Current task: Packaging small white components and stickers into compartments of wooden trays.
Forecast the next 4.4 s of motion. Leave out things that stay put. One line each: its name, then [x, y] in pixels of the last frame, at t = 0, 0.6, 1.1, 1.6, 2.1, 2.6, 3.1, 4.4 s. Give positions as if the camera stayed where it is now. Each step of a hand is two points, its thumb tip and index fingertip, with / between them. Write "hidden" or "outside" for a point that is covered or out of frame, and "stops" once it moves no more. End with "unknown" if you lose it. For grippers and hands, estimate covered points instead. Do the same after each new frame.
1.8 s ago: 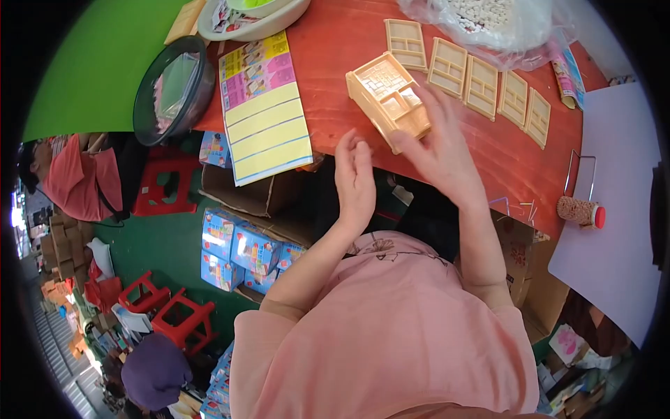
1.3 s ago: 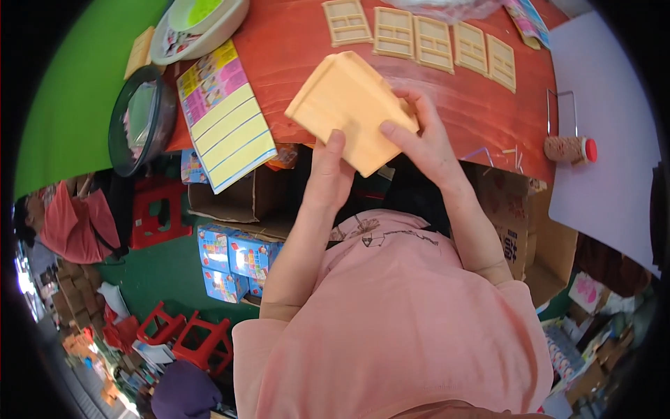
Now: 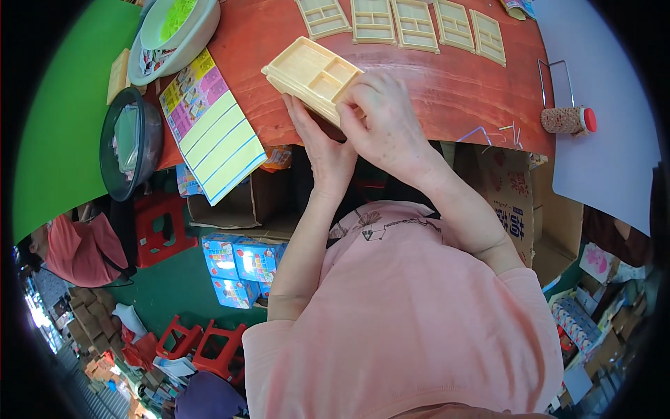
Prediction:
stack of beige compartment trays: [312, 82] [328, 82] [329, 84] [317, 72] [335, 76] [339, 74] [320, 69] [273, 93]
beige compartment tray: [314, 71] [438, 62] [490, 82] [493, 87] stops
beige compartment tray: hidden hidden hidden [318, 67] [437, 64] [457, 83] stops
left hand: [361, 118]/[289, 92] [415, 122]/[408, 95] [346, 117]/[335, 93] [360, 122]/[306, 92] [350, 121]/[341, 98] [355, 118]/[323, 90] [358, 116]/[317, 95] [349, 110]/[303, 96]
right hand: [345, 108]/[350, 104] [454, 91]/[451, 96] [474, 103]/[481, 102] [334, 113]/[337, 107] [432, 103]/[437, 100] [391, 102]/[407, 97] [340, 111]/[345, 107] [319, 100]/[323, 96]

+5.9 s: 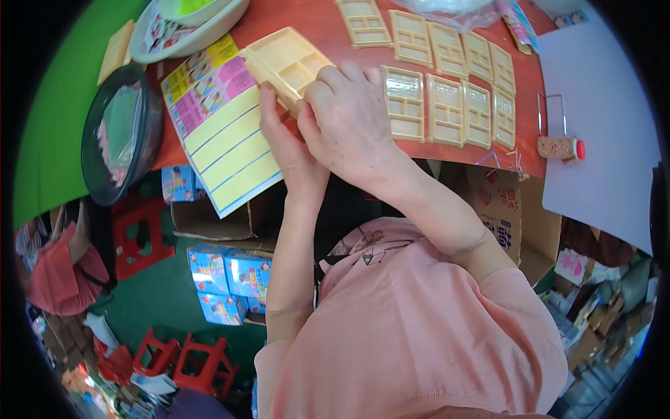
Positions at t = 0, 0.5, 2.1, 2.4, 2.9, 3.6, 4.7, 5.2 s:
stack of beige compartment trays: [287, 67] [278, 56] outside outside outside [109, 41] [124, 27] [124, 27]
beige compartment tray: [290, 61] [356, 82] [361, 97] stops
white bowl of green sticks: [195, 4] [195, 4] [195, 4] [195, 4] [195, 4] [195, 4] [195, 4] outside
left hand: [323, 107]/[270, 84] [286, 95]/[281, 72] outside/[268, 4] outside outside [90, 52]/[94, 58] [231, 26]/[217, 20] [190, 12]/[184, 8]
right hand: [306, 105]/[314, 104] [349, 111]/[357, 111] outside outside outside [428, 97]/[413, 80] [439, 114]/[433, 106] [428, 117]/[420, 108]

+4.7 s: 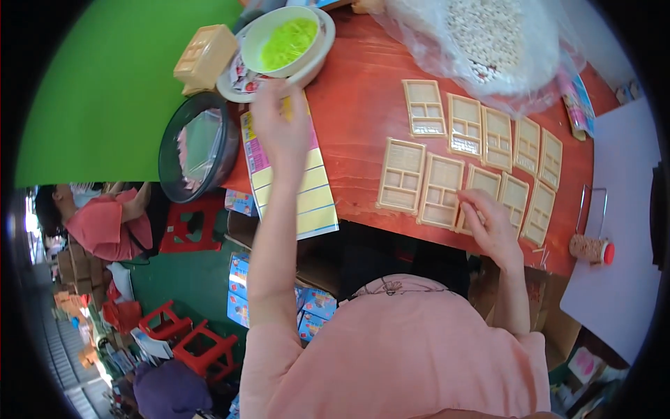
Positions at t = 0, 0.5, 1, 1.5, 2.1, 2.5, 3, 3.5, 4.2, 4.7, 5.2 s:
white bowl of green sticks: [283, 42] [280, 41] [282, 38] [342, 127] [344, 132] stops
white basin of red and white sachets: [270, 59] [270, 59] [270, 59] [270, 59] [277, 52] [271, 52] [260, 52] [257, 51] [261, 53] [267, 55] [267, 55]
left hand: [294, 95]/[281, 86] [263, 61]/[259, 53] [268, 78]/[247, 68] [318, 148]/[308, 130] [236, 81]/[234, 85] [238, 79]/[234, 77] [246, 66]/[237, 67] [244, 64]/[237, 63] unknown
right hand: [465, 206]/[462, 196] [455, 207]/[450, 196] [438, 159]/[428, 145] [363, 122]/[345, 115] [360, 133]/[350, 125] [393, 123]/[387, 120] [402, 195]/[402, 187] [405, 198]/[402, 188] [442, 204]/[439, 193] [445, 203]/[446, 199] [477, 206]/[480, 202]

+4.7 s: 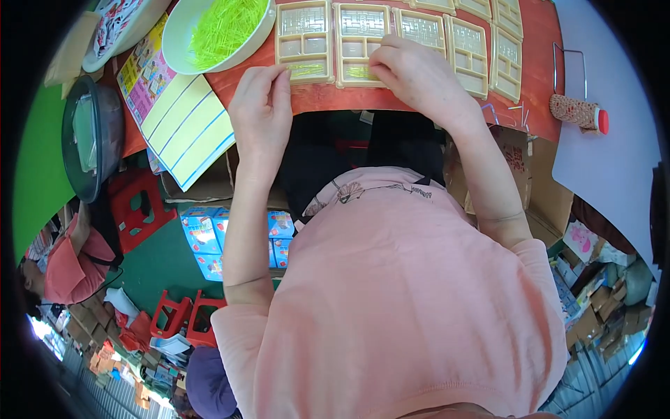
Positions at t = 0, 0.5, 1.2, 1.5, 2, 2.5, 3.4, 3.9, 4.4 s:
left hand: [287, 75]/[282, 68] [297, 67]/[293, 62] [356, 109]/[357, 96] [309, 105]/[306, 96] [298, 103]/[293, 93] [429, 108]/[430, 100] [250, 76]/[245, 77] [205, 57]/[197, 69] [215, 61]/[198, 71]
right hand: [376, 63]/[377, 58] [421, 56]/[425, 53] [368, 83]/[371, 75] [308, 59]/[315, 54] [320, 54]/[327, 48] [478, 91]/[480, 87] [463, 59]/[460, 46] [230, 23]/[230, 20] [232, 11]/[223, 11]

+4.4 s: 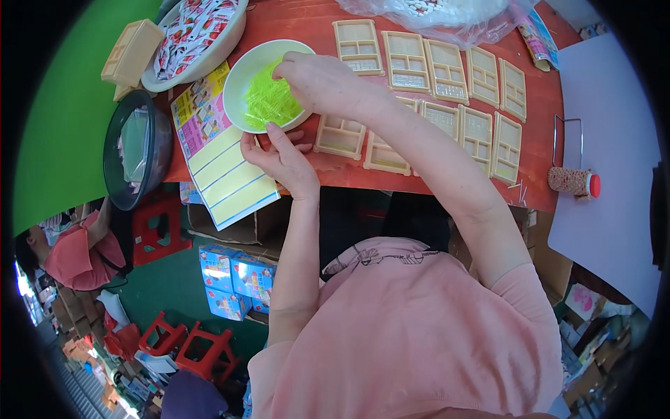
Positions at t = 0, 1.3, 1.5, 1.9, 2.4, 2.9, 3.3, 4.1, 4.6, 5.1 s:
white bowl of green sticks: [270, 87] [272, 85] [275, 86] [278, 85] [279, 84] [280, 84] [275, 86] [283, 82] [278, 82] [272, 86]
right hand: [291, 83]/[283, 80] [297, 76]/[292, 73] [313, 68]/[306, 62] [411, 75]/[409, 72] [420, 87]/[410, 78] [452, 79]/[450, 74] [324, 83]/[318, 76] [447, 75]/[445, 67] [426, 68]/[424, 66] [290, 79]/[289, 75]

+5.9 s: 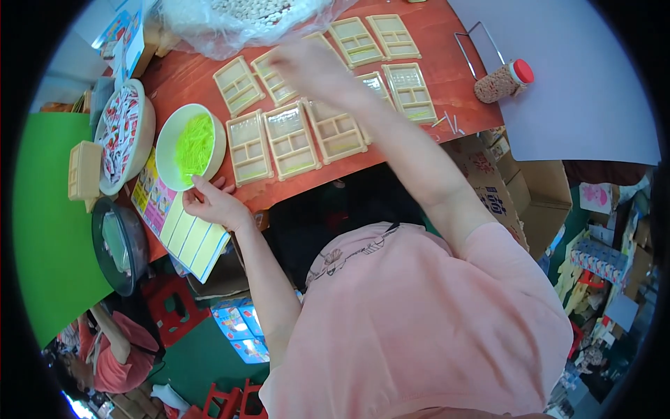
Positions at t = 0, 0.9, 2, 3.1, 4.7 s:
white bowl of green sticks: [191, 147] [184, 149] [99, 129] [99, 129] hidden
bunch of small pink packets: hidden hidden hidden [124, 249] [217, 172]
left hand: [194, 177]/[189, 186] [195, 170]/[183, 179] [107, 195]/[92, 200] [128, 252]/[120, 249] [219, 165]/[213, 162]
right hand: [276, 67]/[273, 63] [186, 150]/[184, 145] [312, 156]/[308, 155] [291, 190]/[286, 188] [257, 162]/[261, 152]

